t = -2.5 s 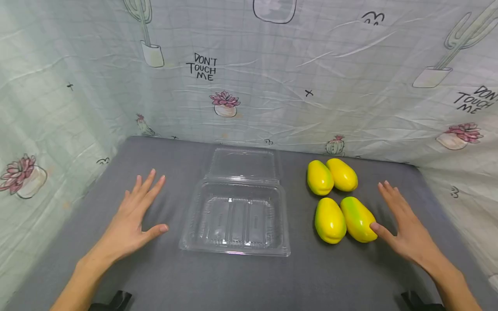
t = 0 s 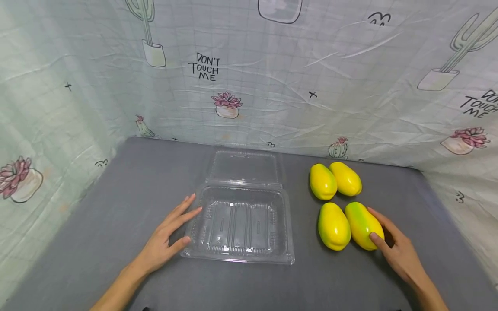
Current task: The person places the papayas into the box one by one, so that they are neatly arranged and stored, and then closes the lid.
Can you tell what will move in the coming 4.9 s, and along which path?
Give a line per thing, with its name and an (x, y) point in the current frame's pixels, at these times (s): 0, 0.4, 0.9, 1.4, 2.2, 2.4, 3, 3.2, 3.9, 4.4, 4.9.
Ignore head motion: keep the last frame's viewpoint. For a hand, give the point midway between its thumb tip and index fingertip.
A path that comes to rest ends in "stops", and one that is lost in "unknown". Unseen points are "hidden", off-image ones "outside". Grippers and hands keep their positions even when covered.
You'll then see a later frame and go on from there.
yellow-green papaya: (364, 226) (365, 227) (365, 227) (365, 226) (368, 218) (362, 213) (363, 205) (357, 201) (325, 186) (313, 183) (292, 184)
right hand: (368, 222) (368, 223) (369, 223) (371, 222) (375, 217) (370, 214) (370, 206) (364, 203) (333, 193) (321, 190) (299, 189)

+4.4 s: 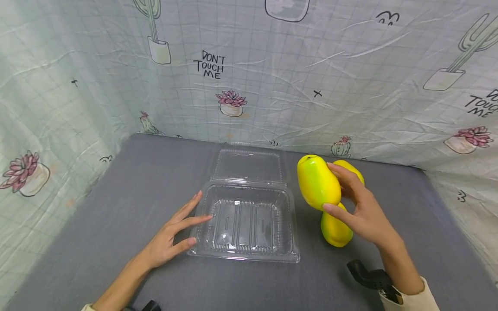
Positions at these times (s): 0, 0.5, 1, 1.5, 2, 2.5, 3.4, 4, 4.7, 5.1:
yellow-green papaya: (318, 182) (297, 183) (278, 185) (262, 193) (249, 198) (240, 201) (230, 202) (228, 206) stops
right hand: (326, 189) (304, 188) (284, 190) (267, 196) (252, 202) (243, 204) (232, 205) (228, 210) stops

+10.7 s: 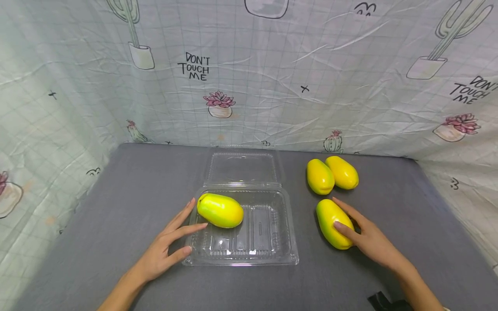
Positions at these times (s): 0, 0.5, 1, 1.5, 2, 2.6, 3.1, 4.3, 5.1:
yellow-green papaya: (335, 224) (335, 221) (336, 216) (329, 207) (318, 198) (299, 191) (284, 191) (265, 204) (261, 210)
right hand: (334, 212) (336, 209) (338, 207) (332, 201) (320, 196) (302, 191) (285, 192) (262, 208) (256, 214)

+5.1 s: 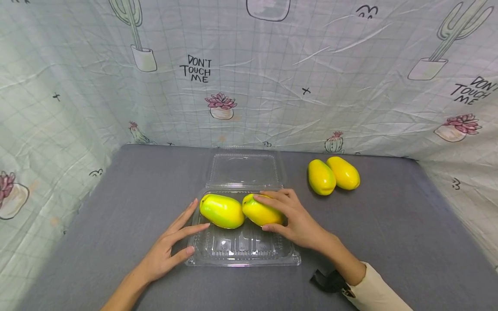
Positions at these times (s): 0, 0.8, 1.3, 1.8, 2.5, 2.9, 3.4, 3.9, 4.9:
right hand: (258, 215) (257, 215) (257, 215) (257, 215) (257, 213) (258, 212) (260, 208) (271, 198) (313, 179)

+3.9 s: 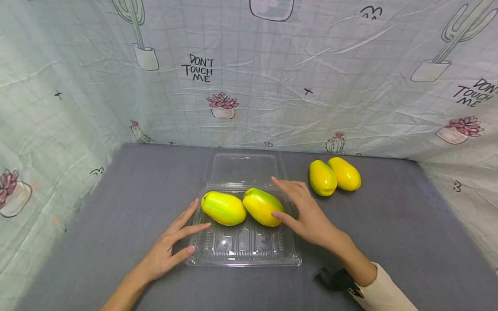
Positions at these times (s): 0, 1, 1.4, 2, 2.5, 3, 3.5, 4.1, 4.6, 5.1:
right hand: (272, 199) (314, 180) (324, 174) (331, 170) (345, 166) (352, 166) (350, 169) (347, 171) stops

